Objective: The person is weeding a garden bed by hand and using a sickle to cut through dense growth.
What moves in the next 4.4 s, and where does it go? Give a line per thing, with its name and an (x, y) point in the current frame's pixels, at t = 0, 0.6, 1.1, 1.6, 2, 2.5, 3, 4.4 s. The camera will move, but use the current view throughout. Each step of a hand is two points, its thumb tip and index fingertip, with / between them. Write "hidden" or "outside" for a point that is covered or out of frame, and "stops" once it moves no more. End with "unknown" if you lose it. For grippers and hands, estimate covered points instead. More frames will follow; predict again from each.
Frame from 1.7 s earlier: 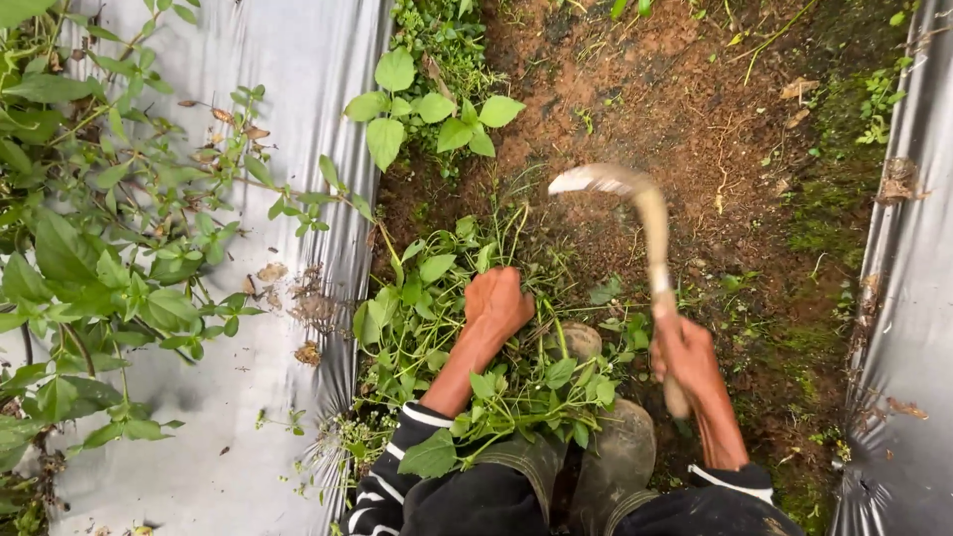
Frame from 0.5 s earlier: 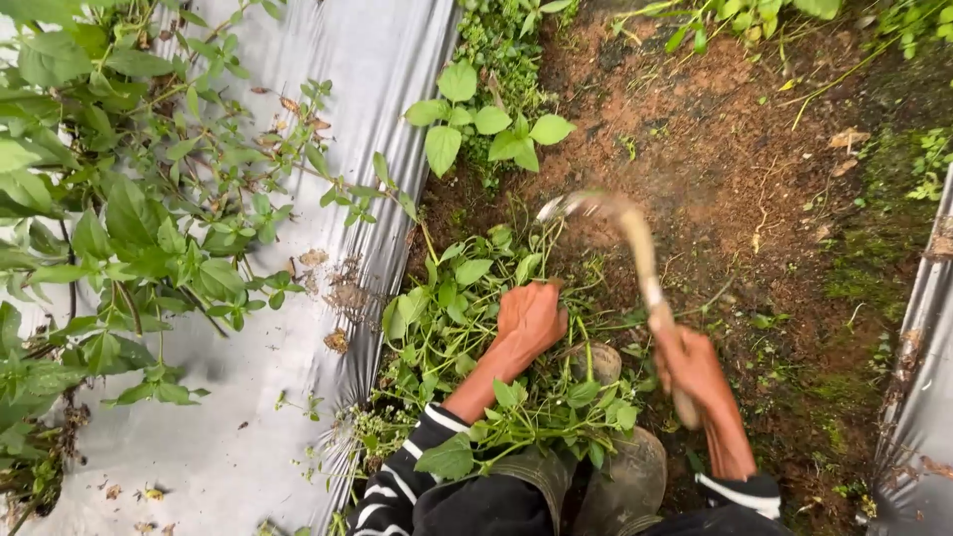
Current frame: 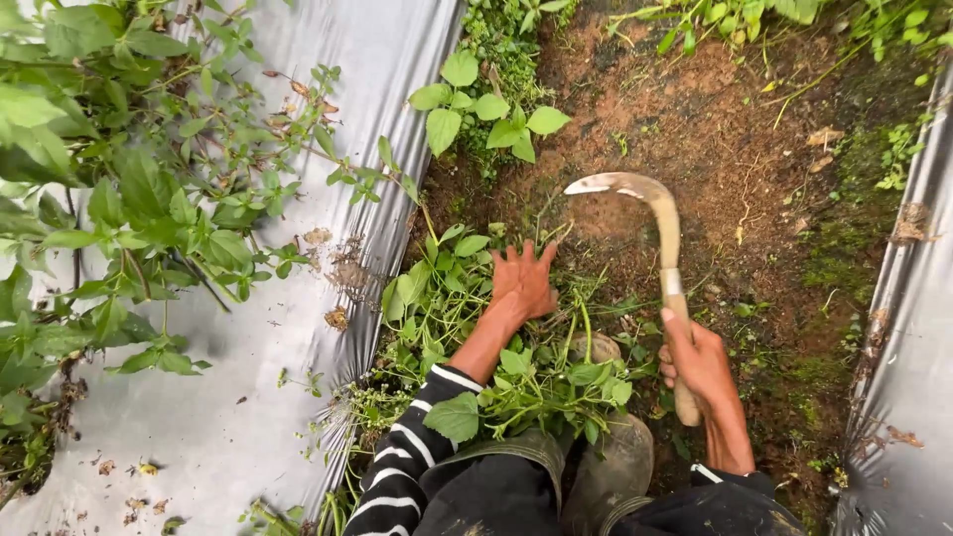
sickle with wooden handle: (670, 271) (733, 199) (649, 121) (654, 94) stops
small broad-leaved weed: (482, 110) (482, 110) (470, 116) (482, 120) (507, 140) (512, 147) (467, 119) (476, 95)
bunch of cut leafy weeds: (499, 339) (498, 338) (520, 286) stops
left hand: (554, 297)/(549, 246) (546, 254)/(538, 237) (486, 154)/(448, 128) (478, 130)/(469, 113) (489, 158)/(474, 118) (442, 129)/(414, 67) (437, 99)/(419, 93) (442, 96)/(438, 90)
right hand: (667, 318)/(664, 344) (719, 261)/(717, 272) (634, 149)/(648, 164) (591, 134)/(591, 104) (575, 164)/(559, 138) (558, 147)/(570, 150) (462, 134)/(470, 121) (499, 85)/(490, 67)

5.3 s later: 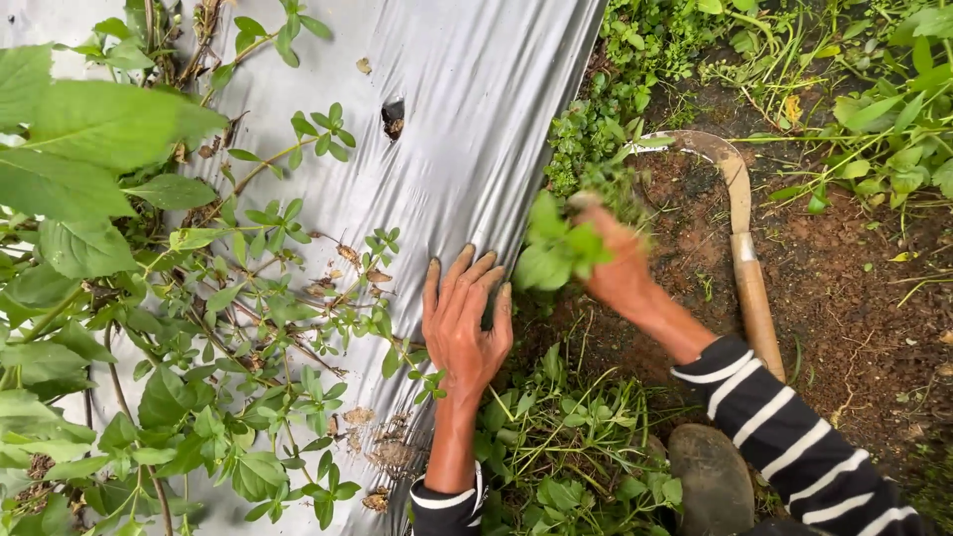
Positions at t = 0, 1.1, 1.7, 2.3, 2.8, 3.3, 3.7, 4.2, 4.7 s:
small broad-leaved weed: (557, 247) (535, 267) (524, 270) (525, 255) (544, 219) (554, 248) (555, 269) (556, 248) (549, 296)
right hand: (566, 262)/(573, 242) (537, 264)/(543, 254) (548, 241)/(540, 240) (549, 225)/(541, 219) (584, 199)/(576, 174) (581, 232)/(580, 205) (597, 270)/(594, 275) (603, 257)/(594, 216) (597, 283)/(569, 264)

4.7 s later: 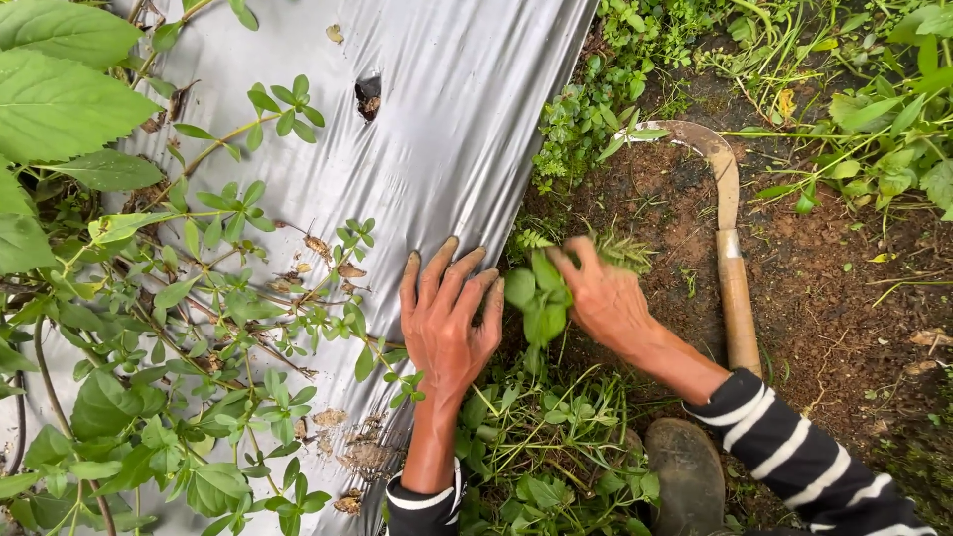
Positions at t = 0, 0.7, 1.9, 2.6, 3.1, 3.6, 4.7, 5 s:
small broad-leaved weed: (538, 295) (546, 278) (550, 326) (548, 291) (550, 288) (550, 288) hidden hidden
left hand: (502, 277)/(498, 278) (503, 277)/(498, 276) (503, 278)/(497, 277) (500, 277)/(495, 278) (498, 278)/(494, 277) (498, 276)/(493, 272) (449, 265)/(451, 257) (451, 264)/(452, 257)
right hand: (584, 278)/(556, 257) (580, 264)/(571, 245) (589, 312)/(588, 322) (575, 296)/(571, 298) (616, 311)/(604, 284) (574, 301)/(570, 291) (550, 218)/(546, 213) (470, 253)/(468, 246)

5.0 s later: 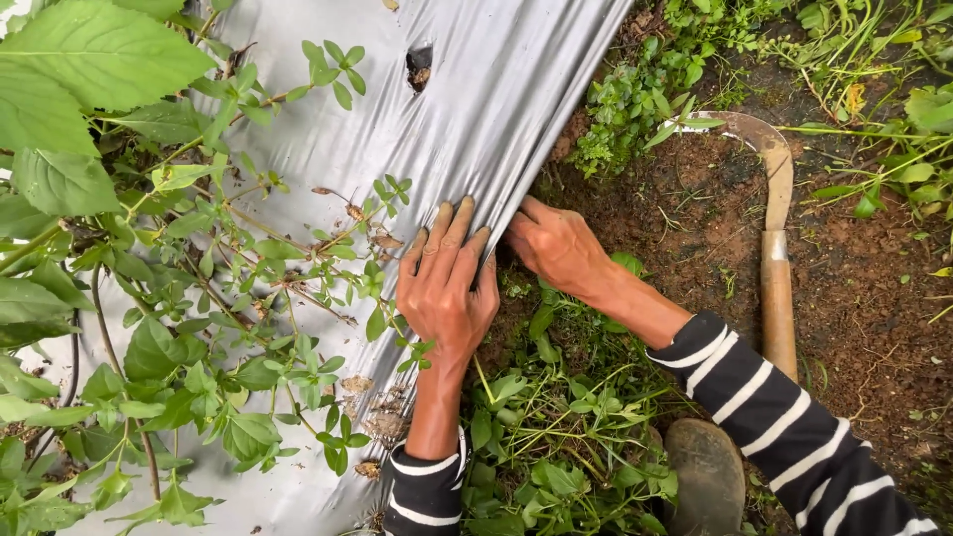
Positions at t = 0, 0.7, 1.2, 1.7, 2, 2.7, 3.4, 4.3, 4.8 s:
left hand: (490, 242)/(491, 236) (491, 242)/(490, 234) (496, 241)/(493, 235) (499, 242)/(494, 234) (499, 244)/(494, 236) (506, 249)/(502, 239) (508, 253)/(507, 242) (512, 247)/(510, 237) (510, 245)/(508, 235)
right hand: (508, 234)/(505, 227) (537, 271)/(536, 266) (570, 251)/(575, 240) (572, 226)/(577, 212) (582, 182)/(578, 179) (654, 111)/(646, 105) (729, 115)/(724, 111) (657, 130)/(671, 67) (658, 177)/(653, 160)

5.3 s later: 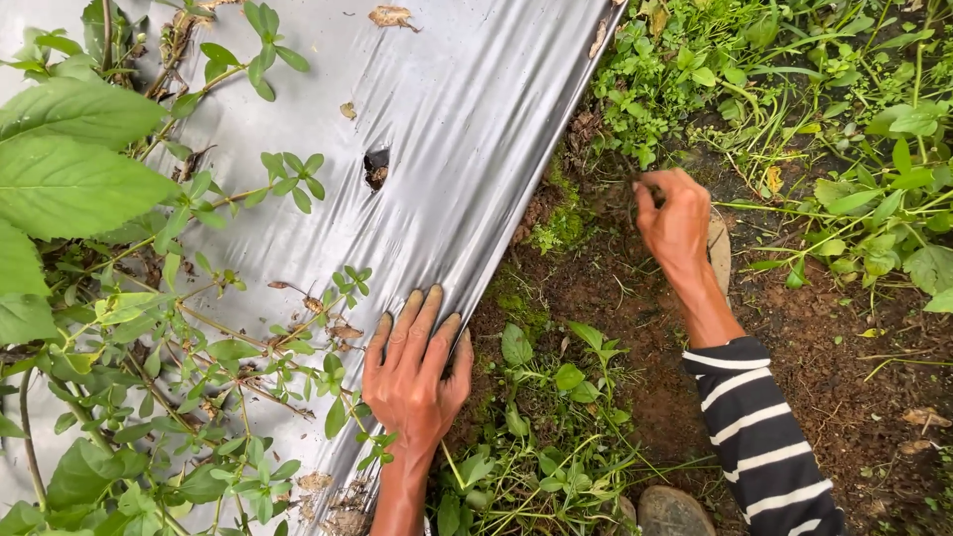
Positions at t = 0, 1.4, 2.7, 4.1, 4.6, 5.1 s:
right hand: (643, 187)/(636, 184) (613, 253)/(608, 249) (543, 245)/(554, 223) (580, 260)/(600, 225) (547, 354)/(549, 318) (582, 277)/(585, 272)

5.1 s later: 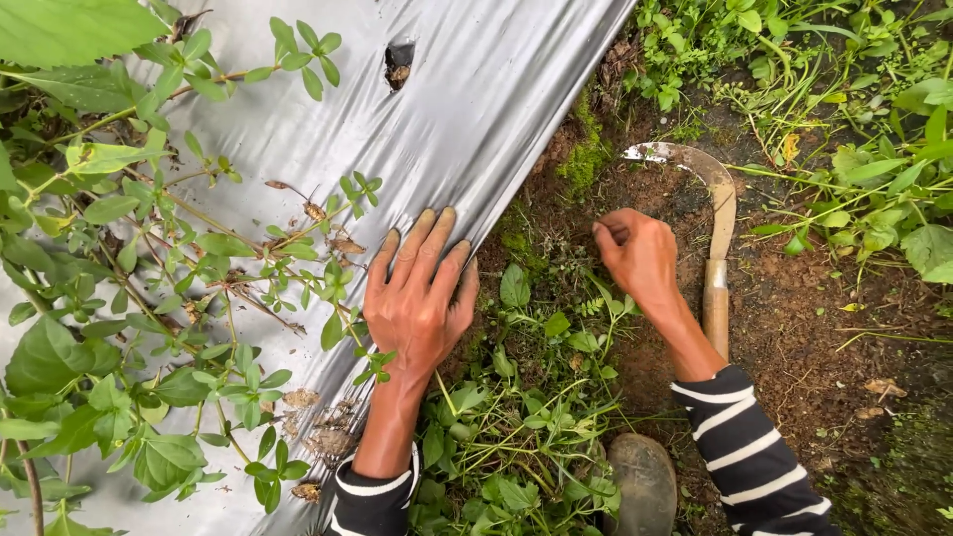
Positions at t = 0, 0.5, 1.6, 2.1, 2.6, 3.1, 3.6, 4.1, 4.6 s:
sickle with wooden handle: (716, 262) (716, 262) (723, 252) (648, 183) outside (328, 167) (284, 205) (290, 203) (211, 148)
left hand: (474, 255)/(472, 249) (471, 253)/(470, 247) (483, 269)/(473, 252) (465, 288)/(458, 252) (136, 205)/(41, 175) (156, 267)/(189, 268) (193, 335)/(182, 324) (127, 342)/(136, 327) (155, 312)/(51, 288)
right hand: (592, 234)/(596, 228) (561, 242)/(560, 230) (698, 310)/(741, 292) unknown

